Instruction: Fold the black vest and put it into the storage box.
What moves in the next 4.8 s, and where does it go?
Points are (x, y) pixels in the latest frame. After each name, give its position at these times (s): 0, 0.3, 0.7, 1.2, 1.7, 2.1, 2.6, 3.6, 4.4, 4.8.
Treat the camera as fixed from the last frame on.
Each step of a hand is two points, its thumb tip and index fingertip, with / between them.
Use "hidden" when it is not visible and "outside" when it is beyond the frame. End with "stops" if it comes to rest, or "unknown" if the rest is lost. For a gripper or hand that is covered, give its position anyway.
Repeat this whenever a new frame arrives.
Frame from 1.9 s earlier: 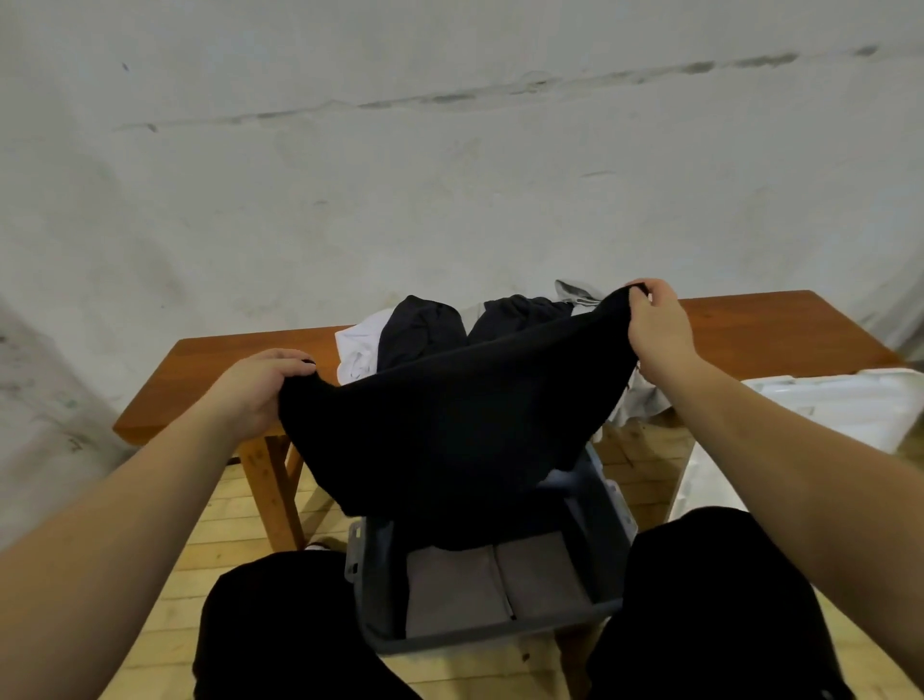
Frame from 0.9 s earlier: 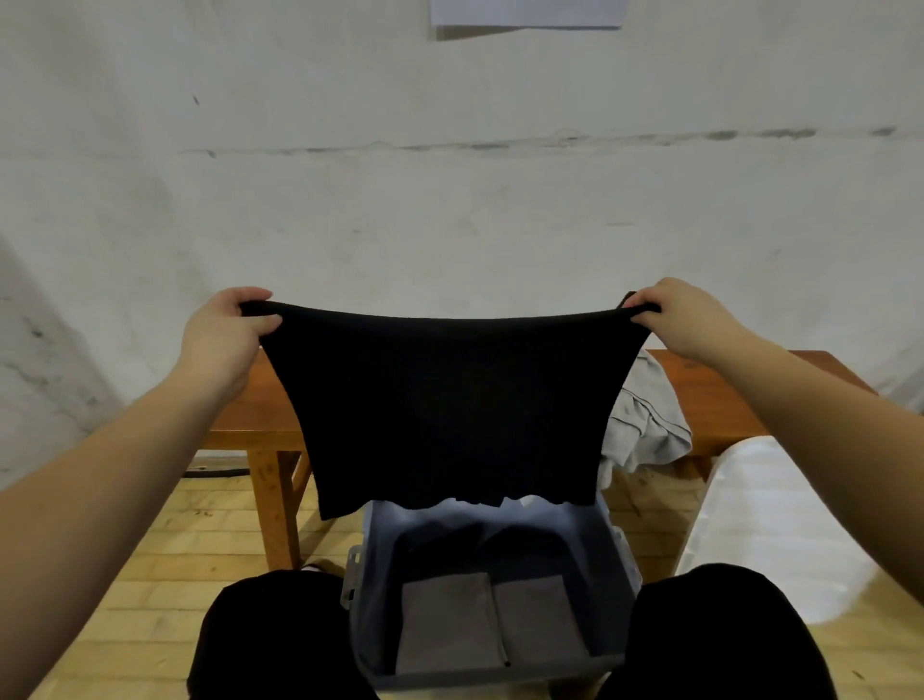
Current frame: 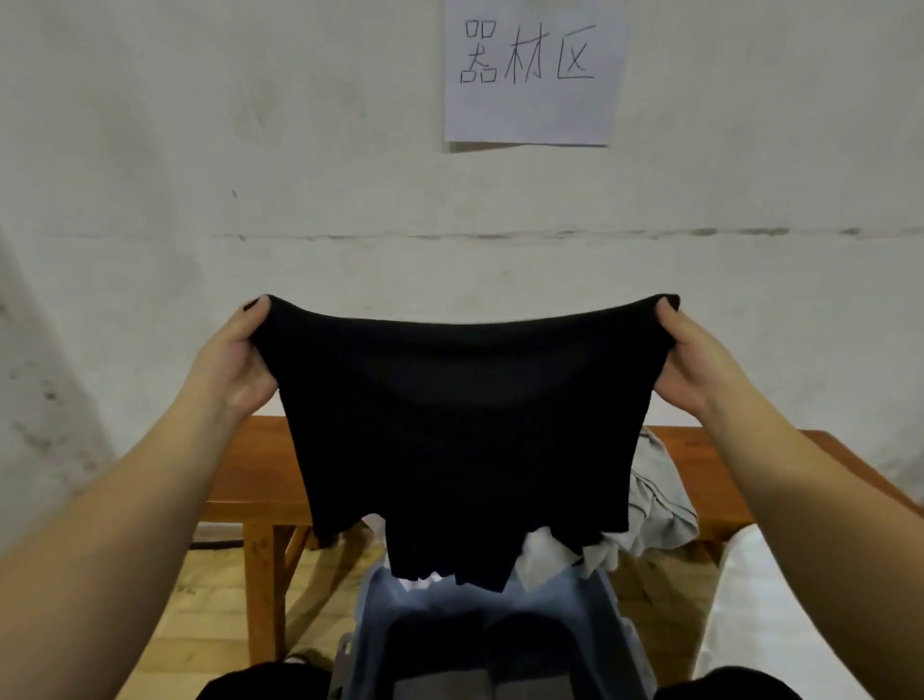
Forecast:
black vest: (465, 433) (478, 506) (512, 453) (503, 469) (486, 456) (462, 461) (443, 457) (449, 452) (443, 488) (437, 488)
left hand: (274, 303)/(279, 310) (394, 268)/(405, 274) (502, 293)/(519, 289) (495, 314)/(488, 314) (436, 443)/(430, 441) (390, 356)/(395, 357) (360, 352)/(367, 357) (393, 389)/(396, 389) (392, 490)/(385, 494) (385, 486)/(375, 502)
right hand: (652, 304)/(630, 307) (554, 289)/(557, 287) (501, 301)/(506, 295) (488, 324)/(498, 319) (497, 304)/(521, 300) (549, 400)/(550, 397) (527, 366)/(533, 371) (507, 388)/(499, 385) (494, 517)/(493, 525) (491, 521)/(493, 526)

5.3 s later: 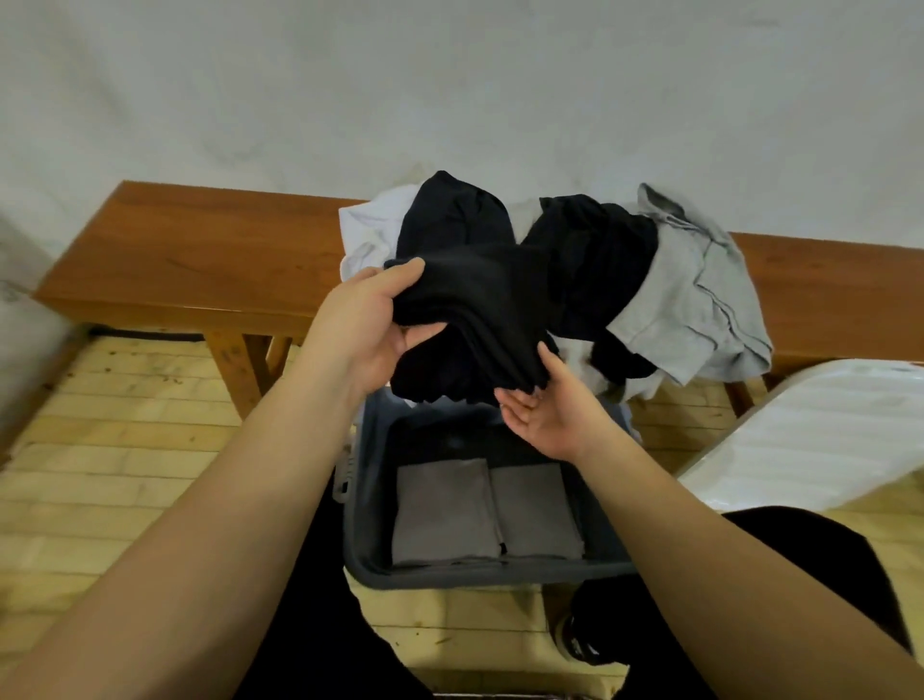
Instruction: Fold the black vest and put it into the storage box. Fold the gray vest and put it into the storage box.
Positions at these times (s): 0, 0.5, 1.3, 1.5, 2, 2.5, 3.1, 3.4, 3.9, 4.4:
black vest: (484, 306) (522, 326) (539, 501) (536, 503) (530, 497) (532, 505) (553, 516) stops
left hand: (424, 267)/(429, 267) (478, 241)/(491, 246) (476, 484)/(471, 482) (488, 488)/(497, 487) (489, 515)/(495, 515) (494, 535)/(488, 536) (520, 474)/(524, 484) (564, 420)/(571, 426) (664, 347)/(664, 319) (650, 322)/(642, 321)
right hand: (532, 345)/(504, 368) (551, 367)/(519, 382) (594, 494)/(584, 483) (590, 490)/(576, 492) (576, 506)/(570, 504) (578, 540)/(579, 546) (582, 499)/(584, 511) (639, 428)/(632, 437) (711, 351)/(713, 311) (705, 325)/(687, 310)

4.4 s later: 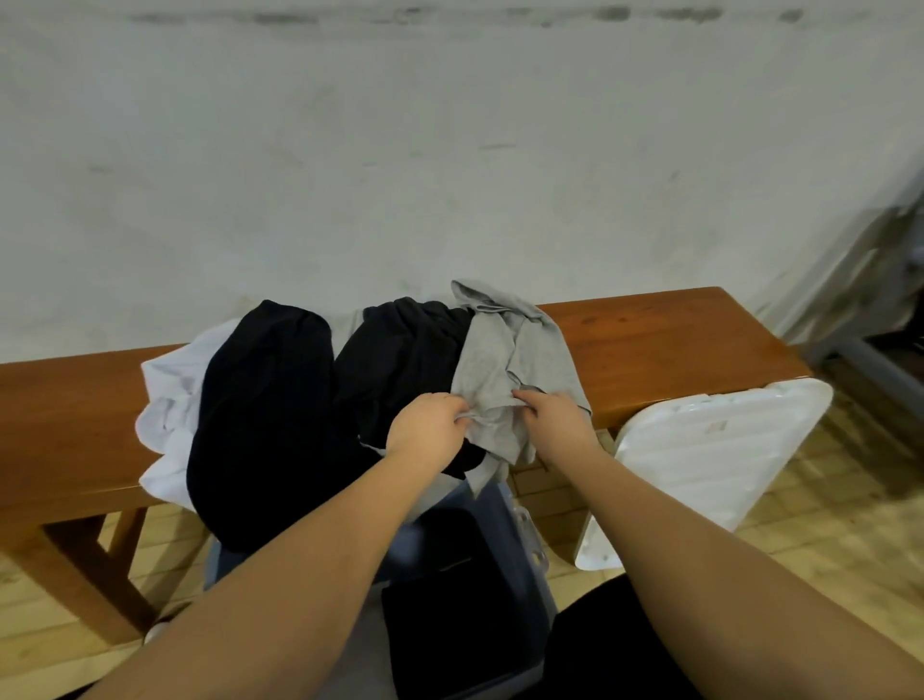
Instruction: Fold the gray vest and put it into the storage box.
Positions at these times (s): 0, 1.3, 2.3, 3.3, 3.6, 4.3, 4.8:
gray vest: (513, 368) (337, 366) (343, 408) (286, 469) (291, 472) (201, 567) (202, 541)
left hand: (467, 412)/(465, 410) outside/(111, 40) (206, 239)/(141, 177) outside outside (32, 49)/outside outside
right hand: (522, 401)/(510, 388) (546, 11)/(543, 49) unknown

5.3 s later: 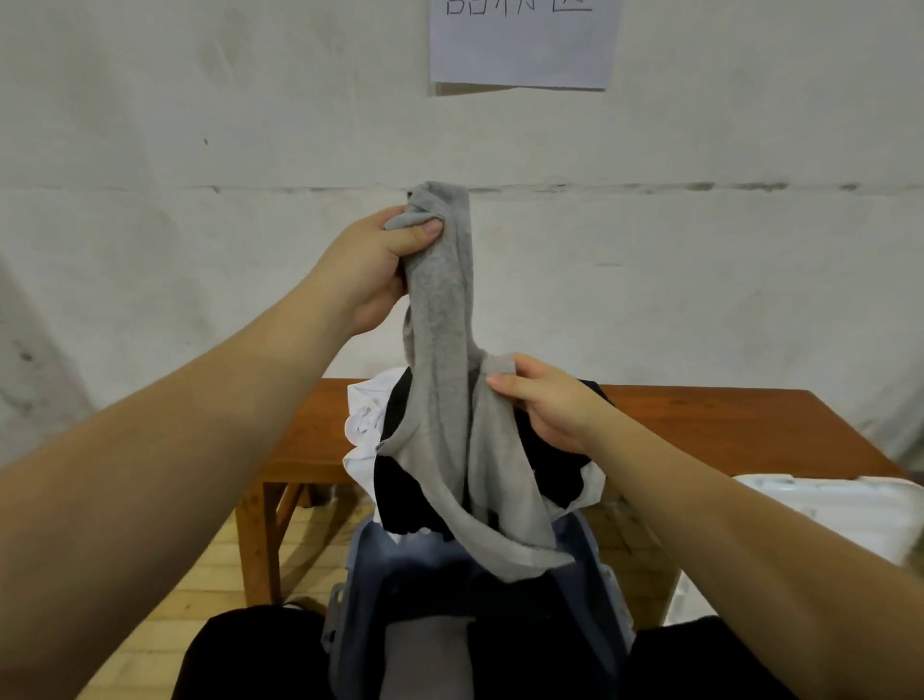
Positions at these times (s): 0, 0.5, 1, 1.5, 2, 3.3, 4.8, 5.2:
gray vest: (469, 419) (493, 467) (491, 436) (463, 487) (476, 451) (479, 427) (527, 488) (521, 445)
left hand: (437, 229)/(449, 218) (446, 321)/(412, 333) (463, 416)/(463, 426) (362, 349)/(369, 361) (304, 335)/(311, 351) (298, 319)/(285, 330) (522, 325)/(493, 270) (478, 353)/(461, 336)
right hand: (488, 377)/(476, 373) (513, 335)/(504, 335) (515, 321)/(510, 321) (605, 353)/(599, 353) (641, 355)/(638, 360) (664, 333)/(654, 343) (498, 324)/(484, 299) (507, 290)/(521, 281)

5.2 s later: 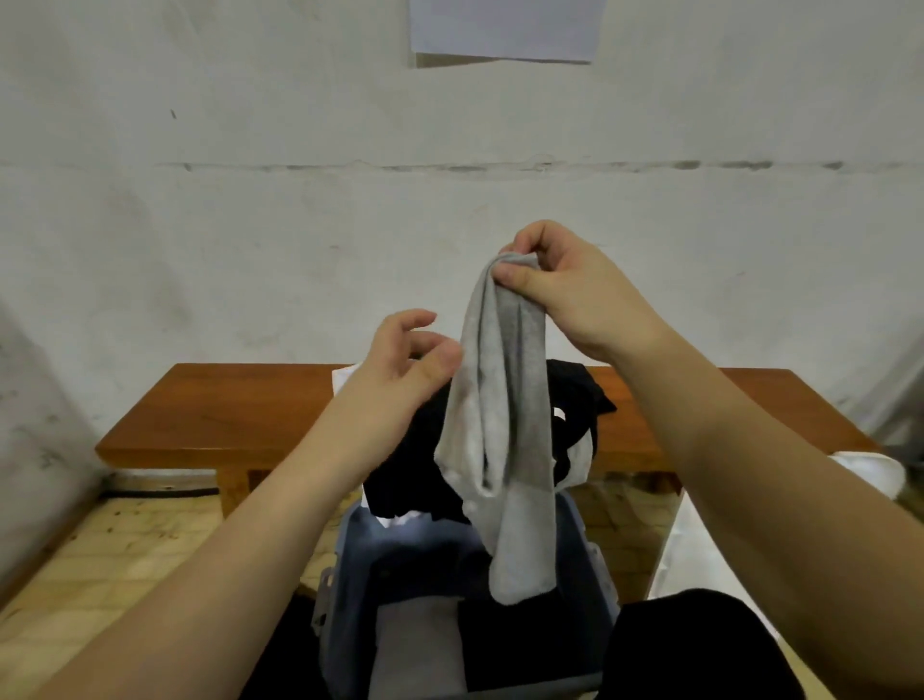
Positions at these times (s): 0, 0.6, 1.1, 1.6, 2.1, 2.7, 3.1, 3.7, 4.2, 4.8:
gray vest: (505, 426) (485, 434) (482, 403) (492, 338) (487, 346) (485, 399) (486, 404) (488, 409) (488, 398) (520, 470)
left hand: (460, 332)/(443, 315) (410, 334)/(416, 334) (413, 334)/(412, 349) (422, 246)/(422, 249) (439, 300)/(446, 301) (433, 428)/(432, 427) (446, 428)/(440, 436) (449, 447)/(449, 461) (433, 428)/(463, 477) (471, 499)/(478, 508)
right hand: (490, 267)/(504, 257) (558, 324)/(581, 317) (556, 354)/(572, 352) (557, 240)/(558, 245) (548, 301)/(544, 305) (529, 435)/(546, 428) (532, 438)/(547, 442) (530, 449)/(537, 453) (528, 390)/(526, 389) (585, 460)/(563, 459)

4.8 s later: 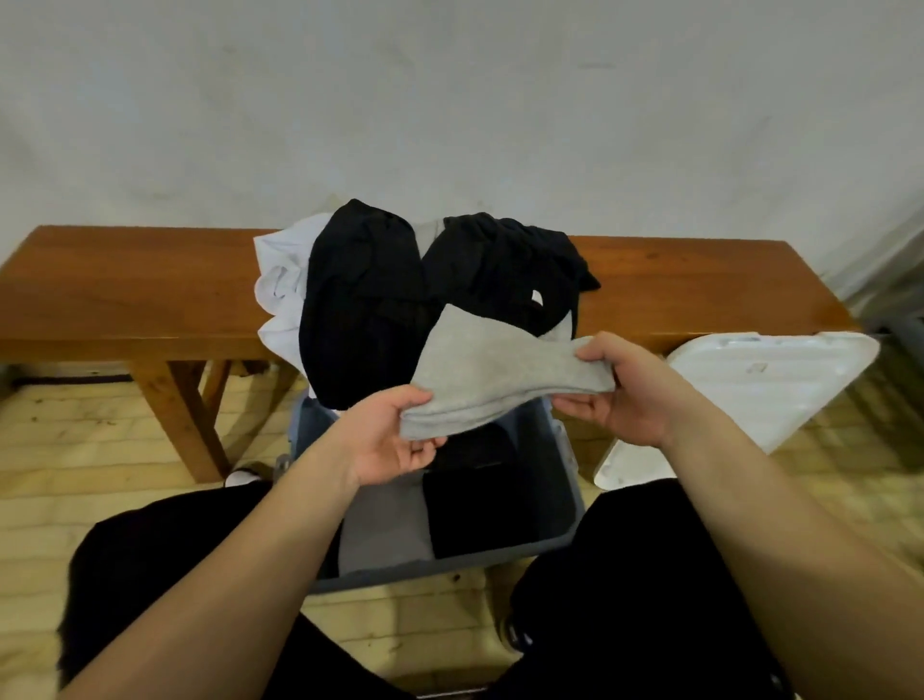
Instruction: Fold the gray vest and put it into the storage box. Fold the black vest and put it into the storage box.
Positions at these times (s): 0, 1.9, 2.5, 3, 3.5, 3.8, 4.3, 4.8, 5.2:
gray vest: (498, 372) (463, 487) (480, 468) (480, 468) (480, 468) (480, 468) hidden hidden hidden
black vest: (505, 271) (505, 271) (505, 271) (505, 271) (536, 216) (575, 149) outside outside hidden
left hand: (434, 397)/(443, 406) (431, 511)/(427, 520) (448, 389)/(451, 393) (490, 315)/(479, 289) (486, 280)/(485, 286) (483, 128)/(489, 146) outside unknown
right hand: (574, 353)/(547, 351) (492, 498)/(498, 513) (497, 386)/(491, 378) (512, 309)/(527, 292) (506, 304)/(526, 283) (511, 198)/(511, 206) outside/(595, 9) unknown

